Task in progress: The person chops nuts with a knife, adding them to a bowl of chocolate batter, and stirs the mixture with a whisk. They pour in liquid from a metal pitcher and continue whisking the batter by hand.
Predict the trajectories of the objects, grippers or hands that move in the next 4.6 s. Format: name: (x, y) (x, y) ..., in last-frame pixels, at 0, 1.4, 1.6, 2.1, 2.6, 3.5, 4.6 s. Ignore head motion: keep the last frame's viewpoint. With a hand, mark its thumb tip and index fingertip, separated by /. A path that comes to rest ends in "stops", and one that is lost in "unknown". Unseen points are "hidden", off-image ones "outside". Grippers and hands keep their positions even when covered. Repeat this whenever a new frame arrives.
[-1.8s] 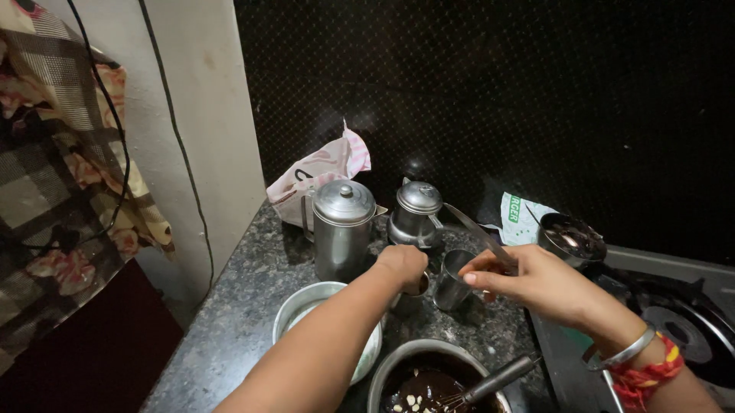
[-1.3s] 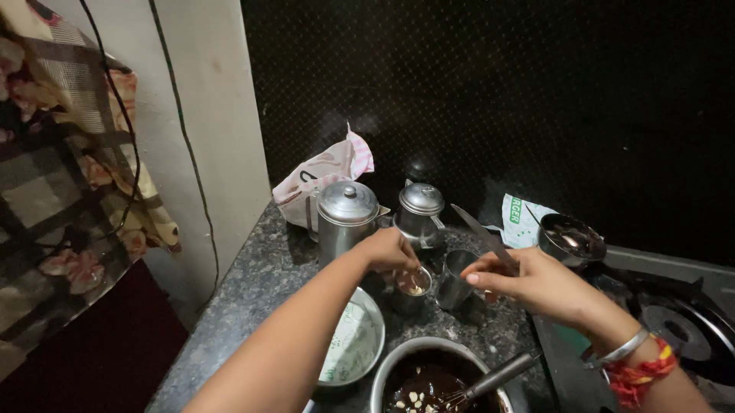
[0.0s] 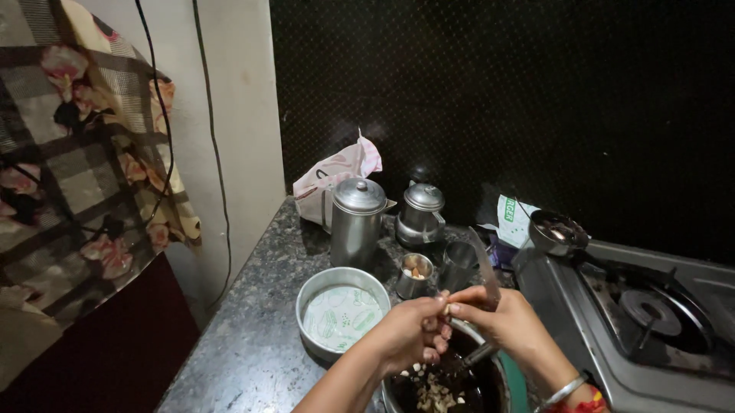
knife with teal handle: (493, 293) (454, 313) (452, 318) (449, 320) (443, 321) (477, 378) (445, 350)
nuts for chopping: (446, 309) (460, 331) (461, 334) (460, 327) (455, 336) hidden (447, 343)
left hand: (439, 297)/(438, 318) (460, 332)/(464, 347) (460, 336)/(470, 344) (456, 328)/(466, 341) (452, 334)/(453, 342) (433, 350)/(421, 353) (437, 341)/(436, 340)
right hand: (454, 308)/(448, 305) (474, 324)/(453, 308) (470, 329)/(448, 318) (471, 326)/(449, 316) (463, 336)/(440, 336) (469, 343)/(450, 357) (459, 345)/(436, 329)

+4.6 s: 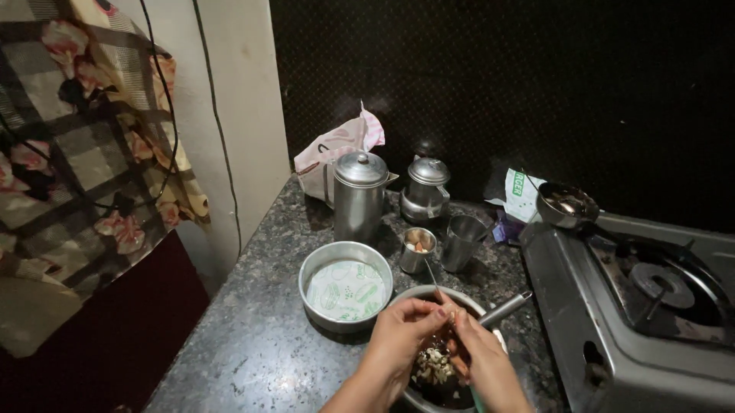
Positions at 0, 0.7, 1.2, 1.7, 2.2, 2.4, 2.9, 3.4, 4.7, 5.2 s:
knife with teal handle: (450, 321) (461, 331) (453, 316) (457, 313) (459, 315) (454, 315) (461, 332) (466, 335) (477, 320) (487, 315)
nuts for chopping: (451, 313) (454, 317) (453, 318) (465, 311) (465, 307) (461, 306) (463, 299) (454, 309) (432, 365) (432, 365)
left hand: (442, 311)/(441, 311) (452, 317)/(448, 321) (451, 319)/(447, 325) (463, 311)/(460, 323) (461, 307)/(457, 321) (456, 305)/(453, 325) (462, 294)/(452, 327) (450, 310)/(445, 321) (413, 310)/(419, 299) (420, 306)/(422, 302)
right hand: (464, 316)/(441, 301) (462, 314)/(439, 296) (460, 313)/(439, 298) (470, 308)/(447, 294) (470, 305)/(445, 285) (464, 303)/(445, 288) (467, 302)/(439, 292) (464, 308)/(444, 318) (461, 330)/(461, 300) (461, 321)/(481, 309)

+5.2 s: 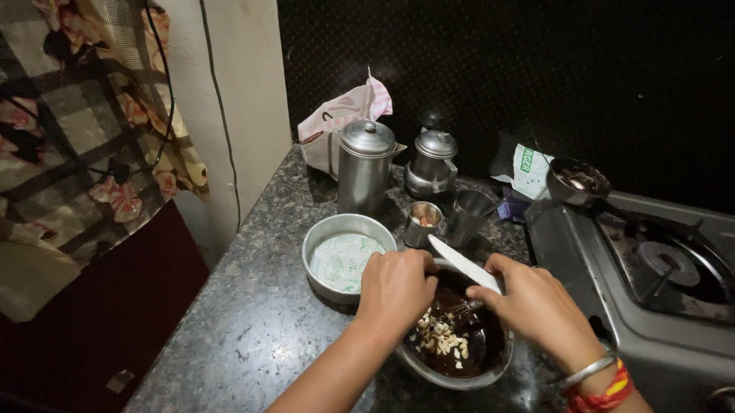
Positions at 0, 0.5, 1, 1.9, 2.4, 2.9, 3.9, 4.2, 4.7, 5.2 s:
knife with teal handle: (496, 287) (497, 288) (521, 262) (519, 273) (622, 264) (626, 278) (628, 281) (627, 284) (625, 286) (631, 294)
left hand: (429, 277)/(430, 273) (423, 269)/(430, 266) (427, 245)/(432, 235) (430, 252)/(431, 226) (441, 258)/(445, 239) (446, 263)/(447, 243) (454, 274)/(452, 254) (455, 278)/(453, 259) (457, 284)/(454, 267) (453, 284)/(452, 267)
right hand: (470, 293)/(490, 281) (468, 297)/(478, 295) (493, 258)/(494, 277) (491, 283)/(495, 271) (609, 253)/(608, 242) (615, 277)/(623, 258) (612, 272)/(628, 254) (609, 274)/(626, 258) (607, 275)/(619, 261) (613, 267)/(616, 259)

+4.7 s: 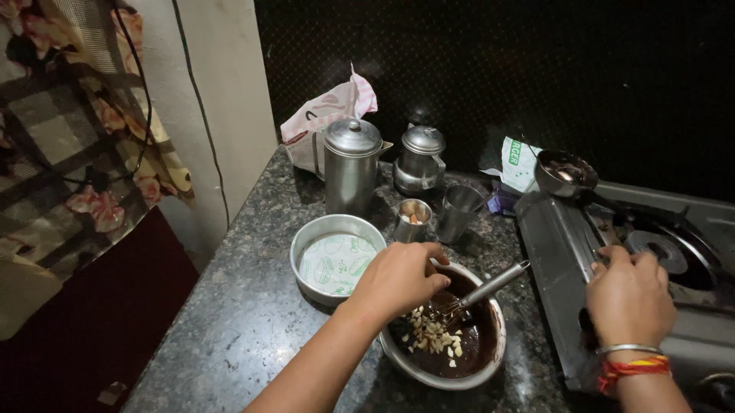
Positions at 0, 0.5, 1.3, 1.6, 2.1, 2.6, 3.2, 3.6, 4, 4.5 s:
knife with teal handle: (611, 278) (617, 285) (612, 295) stops
steel whisk: (478, 294) (478, 294) (478, 294) (457, 298) (463, 285) (462, 280) (434, 297) (464, 279) (488, 297) (477, 310)
left hand: (445, 282)/(442, 265) (441, 282)/(440, 266) (399, 273)/(387, 261) (394, 270)/(384, 270) (401, 273)/(392, 273) (402, 271)/(395, 269) (401, 272)/(393, 270) (402, 271)/(393, 272) (401, 271)/(391, 269) (400, 270)/(392, 266)
right hand: (594, 267)/(606, 253) (600, 259)/(603, 251) (500, 265)/(533, 245) (453, 281)/(448, 297) (460, 280)/(454, 285) (455, 267)/(449, 275) (431, 278)/(420, 289) (460, 269)/(455, 278) (483, 281)/(478, 298) (477, 297)/(479, 313)

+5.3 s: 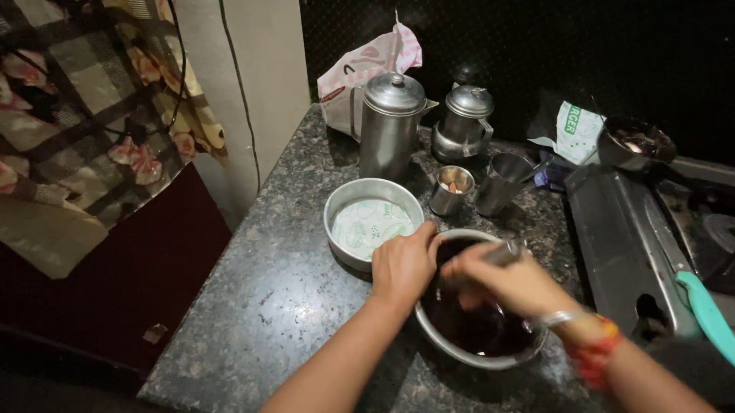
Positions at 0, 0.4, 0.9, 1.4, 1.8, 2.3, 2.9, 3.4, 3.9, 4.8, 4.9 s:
steel whisk: (473, 270) (487, 251) (493, 247) (509, 258) (527, 300) (527, 290) (621, 222) (498, 281) (540, 255) (508, 281) (505, 277)
steel bowl of chocolate batter: (480, 298) (482, 297) (480, 296) (464, 296) (454, 295) (453, 299) (456, 271) stops
left hand: (441, 237)/(430, 237) (442, 237)/(430, 237) (444, 236)/(434, 232) (436, 242)/(428, 242) (431, 240)/(420, 244) (435, 242)/(423, 244) (419, 205)/(400, 214) (376, 165)/(369, 167) (363, 133)/(314, 94) (388, 145)/(350, 103) (390, 136)/(350, 102)
right hand: (468, 261)/(457, 270) (483, 235)/(472, 241) (496, 237)/(488, 241) (508, 246)/(502, 251) (511, 295)/(505, 312) (515, 274)/(512, 284) (628, 190)/(602, 203) (494, 256)/(486, 265) (550, 213)/(531, 232) (494, 264)/(492, 285) (488, 256)/(489, 276)

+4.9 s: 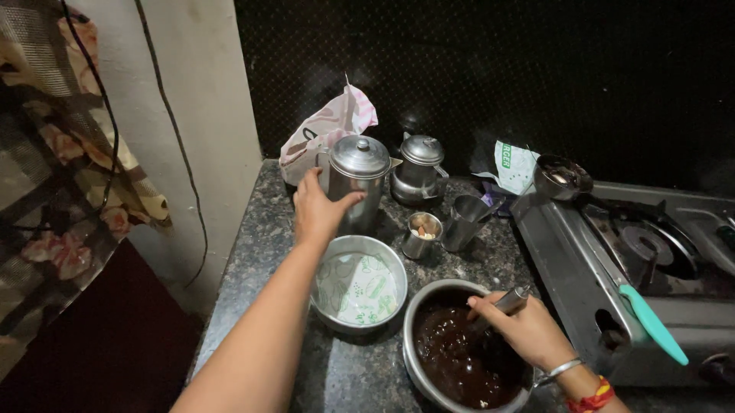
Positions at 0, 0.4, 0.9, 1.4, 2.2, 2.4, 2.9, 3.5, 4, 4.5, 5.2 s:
steel whisk: (491, 315) (491, 310) (486, 295) (492, 282) (493, 284) (495, 284) (492, 285) (489, 283) stops
tall lidded steel pitcher: (357, 186) (356, 186) (350, 190) (313, 191) (382, 245) (381, 244) (384, 240) (345, 190) (308, 183) (306, 194) (310, 198)
left hand: (361, 197)/(316, 167) (320, 153)/(320, 171) (326, 147)/(321, 157) (322, 132)/(292, 149) (439, 214)/(407, 202) (439, 217)/(410, 207) (414, 180)/(372, 185) (323, 126)/(320, 143) (281, 129)/(281, 138) (277, 150)/(276, 157) (281, 157)/(277, 171)
right hand: (476, 301)/(478, 317) (474, 294)/(479, 309) (472, 280)/(478, 295) (478, 267)/(485, 282) (494, 263)/(485, 283) (495, 263)/(486, 285) (493, 269)/(483, 287) (487, 267)/(478, 284) stops

